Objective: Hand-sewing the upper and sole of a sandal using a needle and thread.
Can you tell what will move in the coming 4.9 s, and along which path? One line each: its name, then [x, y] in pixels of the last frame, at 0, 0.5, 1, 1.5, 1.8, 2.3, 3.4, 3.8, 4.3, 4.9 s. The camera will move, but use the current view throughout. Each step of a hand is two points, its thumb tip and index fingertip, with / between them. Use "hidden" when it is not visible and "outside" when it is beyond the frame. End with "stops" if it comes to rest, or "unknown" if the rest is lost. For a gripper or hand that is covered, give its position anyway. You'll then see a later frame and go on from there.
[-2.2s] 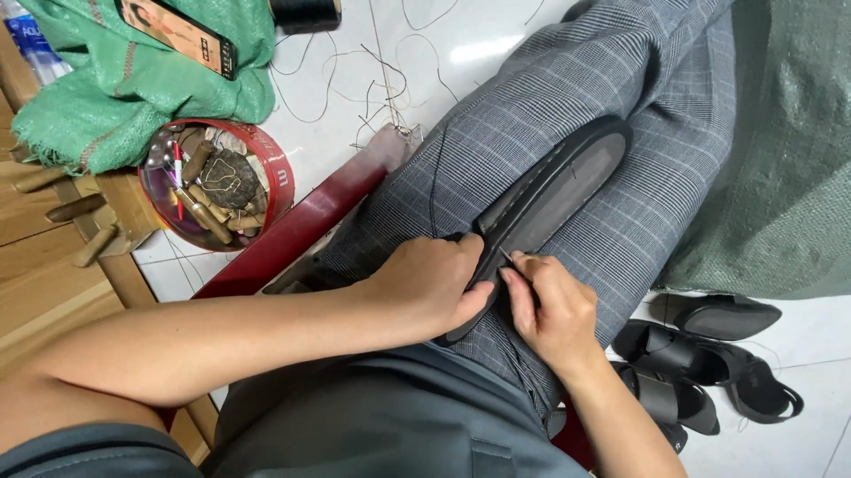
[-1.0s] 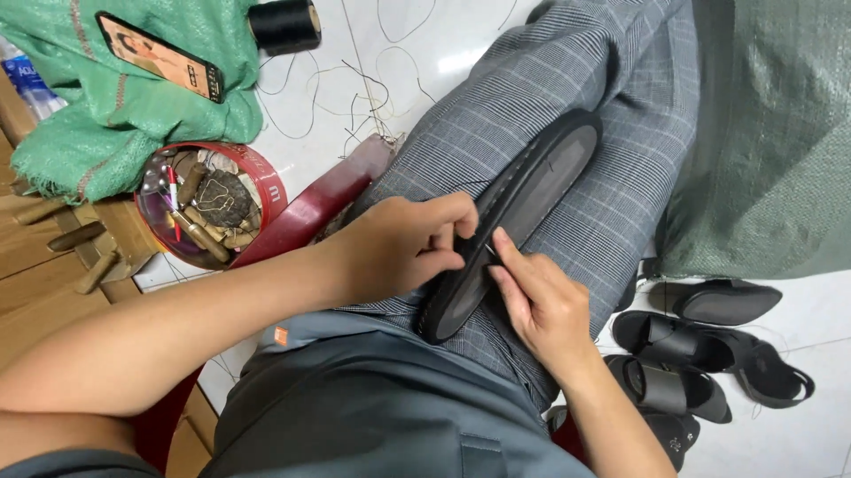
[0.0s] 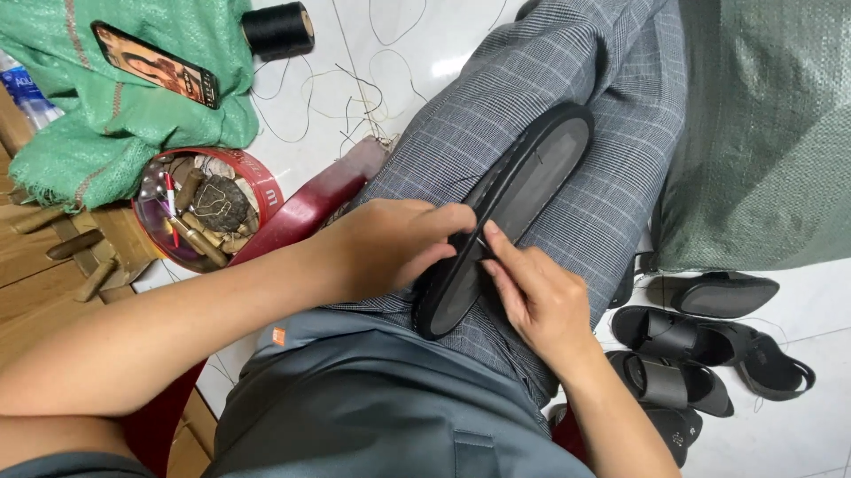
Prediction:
black slide sandal: [503, 219] [511, 225] [668, 342] [595, 403] [578, 363] [585, 285] [602, 275] [587, 271] [614, 251] [635, 267]
wooden-handled stitching awl: [491, 252] [526, 275] outside [734, 418] [738, 381] [696, 305] [644, 323] [654, 320] [650, 319] [659, 339]
black sewing thread: hidden hidden hidden hidden hidden outside hidden hidden [592, 271] [626, 295]
left hand: [447, 247]/[463, 223] [484, 278]/[500, 169] [513, 369]/[585, 393] [593, 453]/[614, 409] [638, 401]/[622, 392] outside [651, 280]/[710, 226] [649, 277]/[697, 224] [555, 267]/[523, 265] [608, 302]/[633, 279]
right hand: [493, 262]/[488, 231] [545, 277]/[538, 244] [842, 353]/outside [674, 373]/[762, 359] [697, 336]/[760, 323] [670, 274]/[714, 257] [660, 380]/[658, 311] [660, 356]/[658, 307] [648, 345]/[658, 294] [631, 338]/[679, 302]

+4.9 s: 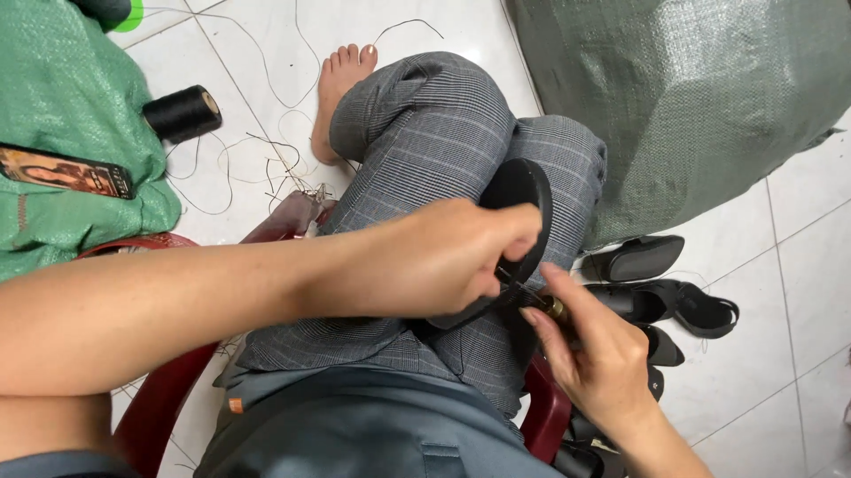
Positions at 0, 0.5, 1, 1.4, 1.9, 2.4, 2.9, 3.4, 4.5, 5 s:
black slide sandal: [505, 252] [486, 275] [480, 250] [478, 264] [476, 267] [507, 253] [507, 256] [504, 255] [484, 269] [477, 256]
wooden-handled stitching awl: [548, 305] [545, 298] [541, 291] [538, 285] [536, 285] [544, 286] [553, 302] [542, 290] hidden [542, 281]
black sewing thread: [509, 276] [501, 268] [493, 261] [487, 255] [487, 255] [506, 268] [507, 282] [515, 272] [783, 339] [484, 246]
left hand: [492, 285]/[500, 263] [487, 321]/[542, 265] [411, 56]/[444, 54] [518, 261]/[560, 206] [521, 260]/[537, 210] [500, 264]/[480, 258] [497, 268]/[496, 251] [492, 270]/[507, 259] [505, 327]/[559, 268] [476, 131]/[495, 63]
right hand: [531, 310]/[552, 272] [594, 332]/[572, 329] [628, 330]/[625, 285] [566, 321]/[540, 272] [555, 317]/[539, 275] [548, 308]/[547, 273] [540, 308]/[550, 270] [545, 305]/[549, 272] [787, 339]/[770, 329] [573, 318]/[547, 269]

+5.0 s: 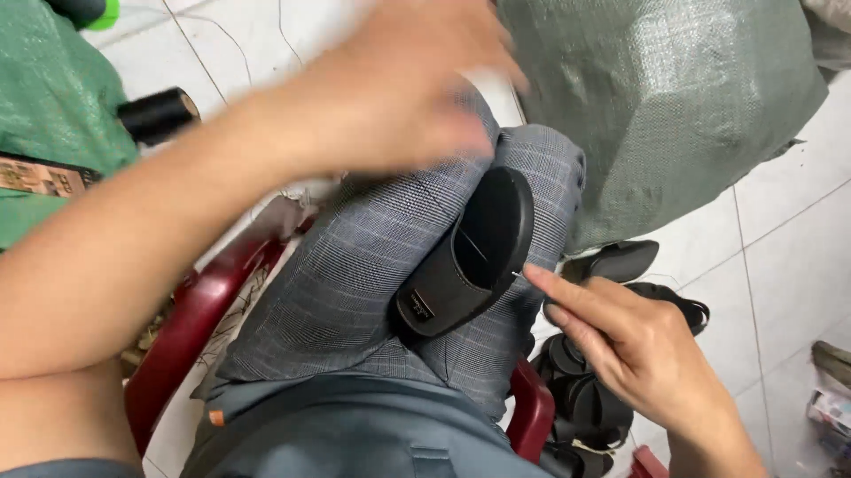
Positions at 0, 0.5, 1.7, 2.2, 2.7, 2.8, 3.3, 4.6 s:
black slide sandal: [465, 256] [465, 263] [501, 236] [468, 269] [468, 254] [468, 254] [468, 254] [491, 243]
wooden-handled stitching awl: [529, 280] [531, 275] [541, 282] [544, 275] [547, 268] [548, 266] [538, 273] [546, 272]
black sewing thread: [472, 246] hidden hidden [630, 297] [413, 200] [422, 205] [478, 234] hidden
left hand: [465, 132]/[484, 65] [516, 259]/[526, 215] [497, 278]/[524, 261] [496, 321]/[541, 266] [451, 161]/[453, 158] [483, 248]/[475, 213] [461, 206]/[422, 144] [486, 279]/[476, 278]
right hand: [559, 317]/[534, 269] [565, 328]/[539, 270] [559, 310]/[548, 264] [789, 345]/[788, 325] [577, 306]/[552, 255] [577, 304]/[549, 254] [576, 305]/[541, 255] [552, 299]/[540, 261]

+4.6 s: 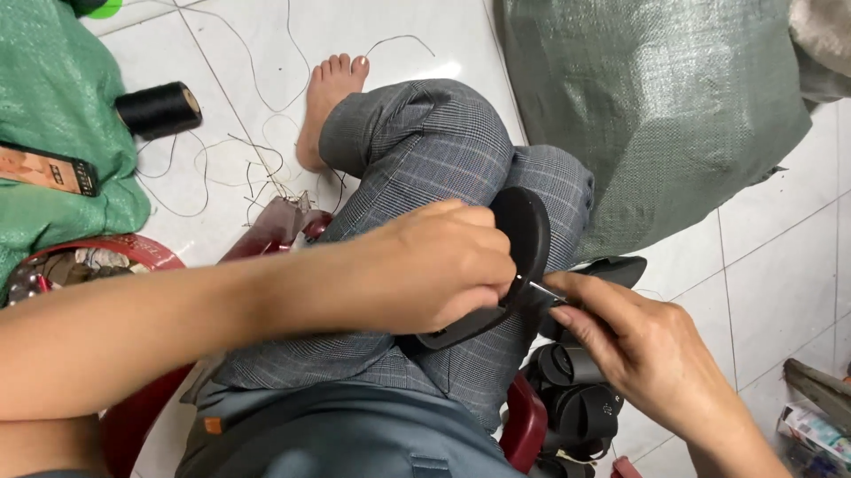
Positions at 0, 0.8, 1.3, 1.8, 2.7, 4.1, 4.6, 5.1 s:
black slide sandal: [503, 266] [472, 296] [501, 309] [481, 343] [507, 332] [491, 318] [474, 317] [450, 347]
wooden-handled stitching awl: [552, 295] [560, 328] [545, 336] [533, 344] [514, 363] [541, 382] hidden hidden
black sewing thread: hidden hidden hidden [354, 255] [386, 242] [346, 308] [281, 331] [281, 331]
left hand: [497, 301]/[487, 300] [494, 333]/[560, 251] [491, 149]/[495, 184] [274, 138]/[273, 98] [477, 372]/[539, 255] [483, 371]/[492, 354] [490, 375]/[537, 332] [391, 144]/[403, 109]
right hand: [558, 322]/[546, 284] [574, 335]/[561, 300] [614, 244]/[626, 188] [501, 327]/[536, 295] [541, 392]/[525, 357] [528, 379]/[543, 343] unknown

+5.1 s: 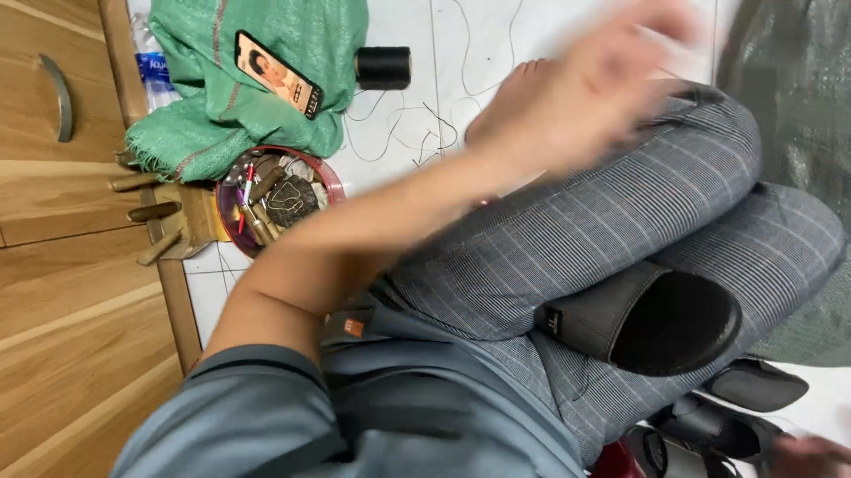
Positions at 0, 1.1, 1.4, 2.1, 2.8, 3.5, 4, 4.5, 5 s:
black slide sandal: [645, 319] [645, 319] [662, 334] [669, 335] [649, 322] [666, 337] [672, 325] [686, 323] [686, 323]
wooden-handled stitching awl: hidden [730, 434] [722, 428] [709, 424] [704, 422] [701, 418] [690, 399] [679, 379] [673, 376]
left hand: [687, 95]/[714, 66] [643, 312]/[693, 217] [630, 408]/[766, 290] [646, 392]/[750, 286] [633, 270]/[631, 281] [631, 394]/[733, 288] [629, 382]/[737, 277] [643, 380]/[746, 272] [640, 379]/[742, 270]

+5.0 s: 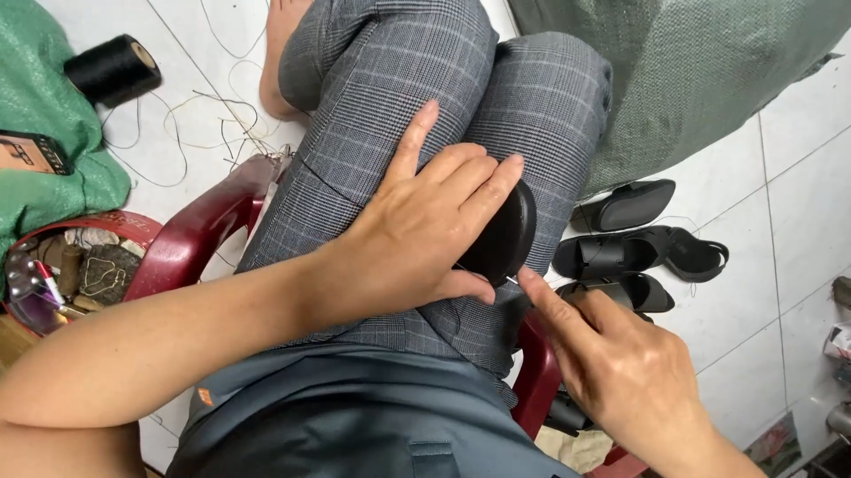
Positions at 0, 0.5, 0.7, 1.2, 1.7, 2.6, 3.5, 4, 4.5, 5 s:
black slide sandal: [492, 239] [481, 238] [464, 232] [482, 250] [464, 279] [496, 246] [473, 228] [479, 246] [458, 249] [496, 244]
wooden-handled stitching awl: [517, 284] [522, 293] [543, 299] hidden hidden [526, 284] [540, 295] [535, 287] [530, 279] [535, 280]
black sewing thread: [326, 183] [324, 182] [305, 217] [307, 213] [316, 197] [333, 167] [319, 234] [315, 207] [386, 204] [328, 174]
left hand: [490, 304]/[516, 159] [475, 299]/[474, 221] [470, 345]/[462, 351] [466, 310]/[531, 215] [477, 218]/[483, 175] [490, 302]/[521, 161] [488, 300]/[487, 276] [479, 317]/[517, 245] [340, 33]/[319, 18] [497, 297]/[519, 164]
right hand: [543, 320]/[527, 275] [530, 313]/[520, 278] [535, 311]/[534, 268] [550, 317]/[540, 284] [821, 306]/[840, 323] [568, 323]/[534, 273] [553, 307]/[541, 266] [629, 300]/[638, 278] [564, 317]/[536, 270] [577, 327]/[546, 265]

